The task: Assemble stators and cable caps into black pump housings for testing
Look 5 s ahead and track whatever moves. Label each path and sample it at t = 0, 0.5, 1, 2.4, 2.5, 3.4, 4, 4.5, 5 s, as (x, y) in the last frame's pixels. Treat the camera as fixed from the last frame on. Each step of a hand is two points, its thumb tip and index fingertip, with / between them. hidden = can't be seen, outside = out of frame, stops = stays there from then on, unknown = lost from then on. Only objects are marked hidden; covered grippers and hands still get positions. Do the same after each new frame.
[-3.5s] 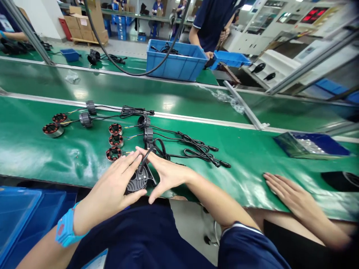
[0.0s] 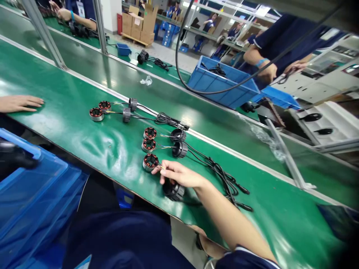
black pump housing: hidden (154, 170) (155, 169) (164, 173) (164, 173) (164, 187) stops
copper-wound stator: (150, 162) (182, 171) (167, 170) (163, 169) (163, 169) (162, 185) hidden hidden hidden
black ribbed cap with cable: (174, 190) (178, 218) (160, 201) (156, 204) (159, 204) (184, 165) (167, 171) (165, 172) (167, 175)
right hand: (160, 171)/(166, 175) (188, 215)/(187, 215) (164, 183)/(173, 160) (169, 217)/(163, 207) (157, 256)/(144, 237) (176, 179)/(187, 153) (171, 189)/(167, 160) (164, 194)/(168, 164) (174, 199)/(173, 168)

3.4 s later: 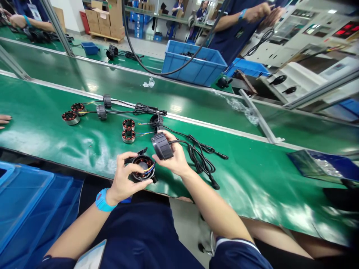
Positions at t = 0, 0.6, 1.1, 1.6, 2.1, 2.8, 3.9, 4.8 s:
black pump housing: (143, 169) (144, 167) (141, 168) (143, 166) (145, 167) (152, 168) (272, 143) (270, 143)
black ribbed cap with cable: (162, 146) (148, 148) (143, 151) (148, 149) (146, 157) (152, 165) (291, 138) (287, 138)
left hand: (148, 177)/(140, 170) (140, 173)/(139, 172) (134, 178)/(135, 173) (137, 176)/(138, 170) (139, 172)/(132, 140) (143, 175)/(156, 155) (152, 177)/(151, 161) (153, 176)/(153, 163)
right hand: (151, 158)/(158, 133) (150, 169)/(141, 144) (143, 174)/(143, 147) (149, 174)/(147, 149) (143, 181)/(141, 151) (147, 182)/(145, 149) (292, 140)/(281, 141) (290, 149)/(273, 150)

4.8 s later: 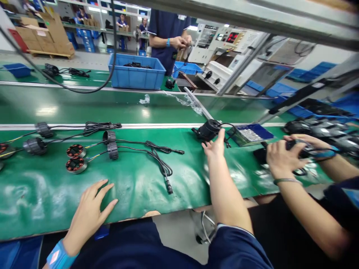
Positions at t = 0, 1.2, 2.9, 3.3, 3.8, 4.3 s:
black pump housing: (207, 132) hidden (194, 137) stops
black ribbed cap with cable: (214, 126) hidden hidden (197, 132) stops
black pump housing: hidden hidden outside (86, 184) (91, 183) (90, 185)
copper-wound stator: (77, 165) (58, 188) (62, 196) (87, 186) (98, 183) (93, 185)
black ribbed cap with cable: (113, 151) (106, 200) (99, 222) (98, 223) (104, 223) (102, 220)
left hand: (115, 200)/(113, 186) (61, 200)/(62, 191) outside (98, 194)/(79, 171) (102, 194)/(86, 170) (103, 190)/(82, 171)
right hand: (222, 132)/(215, 135) (70, 201)/(79, 190) (64, 209)/(50, 189) (81, 204)/(82, 174) (89, 204)/(95, 172) (92, 206)/(92, 168)

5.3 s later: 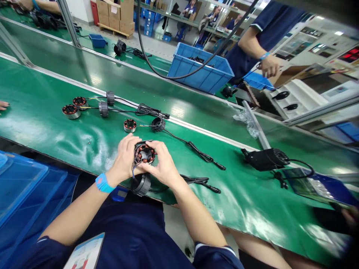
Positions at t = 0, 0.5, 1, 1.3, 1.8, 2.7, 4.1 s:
black pump housing: (144, 154) (138, 151) (136, 145) (128, 140) (140, 163) (137, 162) (146, 161)
copper-wound stator: (144, 154) (140, 152) (136, 146) (131, 141) (140, 163) hidden hidden
black ribbed cap with cable: (141, 184) (141, 185) (139, 174) (135, 170) (175, 147) (146, 156) (135, 160)
left hand: (149, 166)/(141, 141) (150, 161)/(134, 134) (147, 156)/(132, 131) (140, 147)/(125, 138) (145, 170)/(137, 168) (130, 173)/(132, 167) (141, 167)/(147, 142)
right hand: (138, 165)/(145, 145) (135, 175)/(142, 146) (136, 164)/(140, 145) (130, 192)/(118, 185) (153, 151)/(178, 133) (139, 172)/(143, 142) (152, 150)/(154, 140)

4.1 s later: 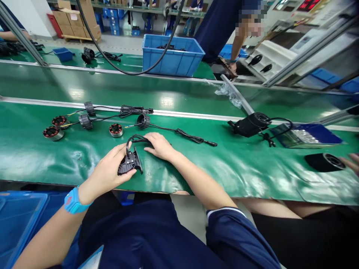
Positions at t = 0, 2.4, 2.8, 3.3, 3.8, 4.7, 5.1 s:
black pump housing: (132, 162) hidden (255, 134) stops
black ribbed cap with cable: (125, 164) hidden hidden hidden hidden hidden (270, 129)
copper-wound stator: (116, 130) (116, 130) (117, 131) (108, 156) (107, 158) (96, 167) (126, 154)
black ribbed cap with cable: (144, 122) (144, 122) (143, 141) (143, 176) (142, 172) (110, 181) (125, 194)
left hand: (133, 169)/(132, 143) (145, 177)/(141, 159) (122, 135)/(122, 132) (115, 160)/(118, 164) outside unknown

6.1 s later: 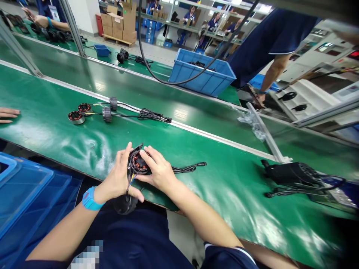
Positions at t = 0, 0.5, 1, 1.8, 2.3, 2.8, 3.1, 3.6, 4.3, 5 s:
black pump housing: (138, 161) (137, 162) (140, 159) (128, 149) (136, 166) (140, 175) (139, 177) (141, 176) (141, 176) (152, 172)
copper-wound stator: (139, 161) (138, 163) (141, 160) (128, 150) (137, 167) (141, 174) (139, 175) hidden hidden hidden
black ribbed cap with cable: (126, 203) (120, 203) (121, 195) (123, 184) (172, 155) (154, 150) (145, 160) (146, 164) (142, 169) (145, 173)
left hand: (143, 198)/(128, 144) (141, 174)/(132, 144) (146, 178)/(133, 140) (137, 156)/(126, 142) (143, 172)/(133, 173) (144, 184)/(134, 179) (141, 184)/(130, 179) (134, 182)/(134, 175) (130, 176)/(128, 163) (153, 177)/(157, 154)
right hand: (134, 177)/(140, 153) (132, 174)/(139, 156) (132, 173)/(138, 154) (118, 248)/(105, 218) (153, 160)/(172, 140) (146, 161)/(145, 141) (143, 173)/(135, 149) (146, 180)/(143, 156) (148, 187)/(138, 159) (154, 197)/(151, 159)

